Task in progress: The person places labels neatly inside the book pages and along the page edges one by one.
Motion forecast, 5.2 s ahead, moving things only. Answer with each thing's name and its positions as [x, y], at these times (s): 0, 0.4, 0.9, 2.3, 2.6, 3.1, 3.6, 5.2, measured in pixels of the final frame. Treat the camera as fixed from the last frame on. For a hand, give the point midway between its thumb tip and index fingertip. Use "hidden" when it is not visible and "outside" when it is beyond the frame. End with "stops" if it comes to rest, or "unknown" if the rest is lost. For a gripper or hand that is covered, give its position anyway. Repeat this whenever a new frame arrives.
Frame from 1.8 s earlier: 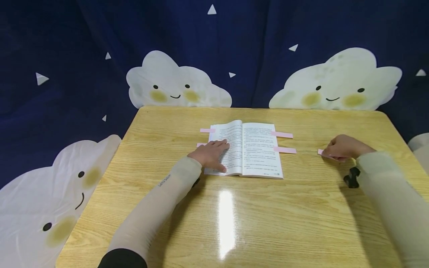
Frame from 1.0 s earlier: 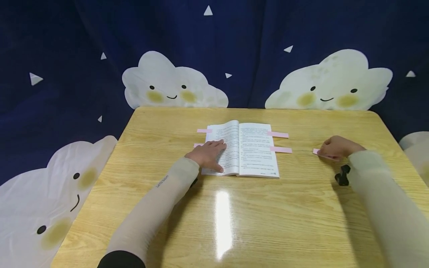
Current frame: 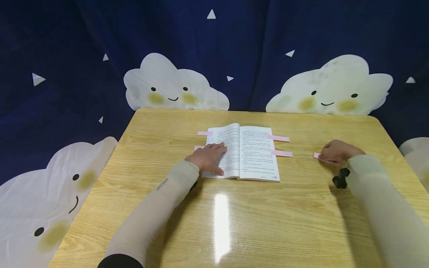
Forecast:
pink sticky label strip: [317, 156] [318, 155] [318, 155] [307, 157] [292, 161] [281, 164] [278, 170] [278, 170]
right hand: [323, 159] [325, 159] [324, 159] [308, 159] [294, 163] [286, 167] [282, 171] [281, 173]

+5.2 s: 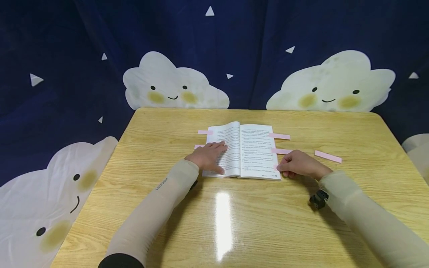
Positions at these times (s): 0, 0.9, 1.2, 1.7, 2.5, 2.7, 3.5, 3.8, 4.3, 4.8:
pink sticky label strip: [278, 168] hidden hidden hidden hidden hidden hidden hidden [295, 170] [295, 170]
right hand: [282, 171] [282, 170] [284, 169] [282, 171] [279, 174] [278, 175] [273, 172] [260, 167] [243, 158] [241, 157]

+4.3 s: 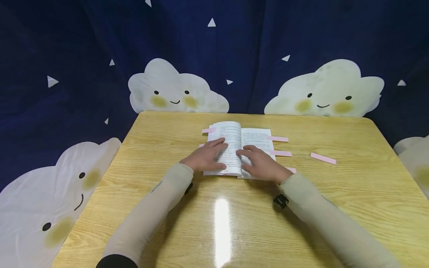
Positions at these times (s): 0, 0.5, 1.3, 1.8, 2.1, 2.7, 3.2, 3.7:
paperback book with pink cover: [241, 151] [243, 149] [243, 148] [252, 148] [255, 147] [257, 151] [249, 150] [246, 150]
left hand: [229, 155] [202, 131] [227, 148] [247, 151] [255, 154] [258, 165] [252, 166] [250, 164]
right hand: [241, 158] [240, 157] [238, 153] [244, 155] [252, 156] [269, 175] [274, 177] [265, 173]

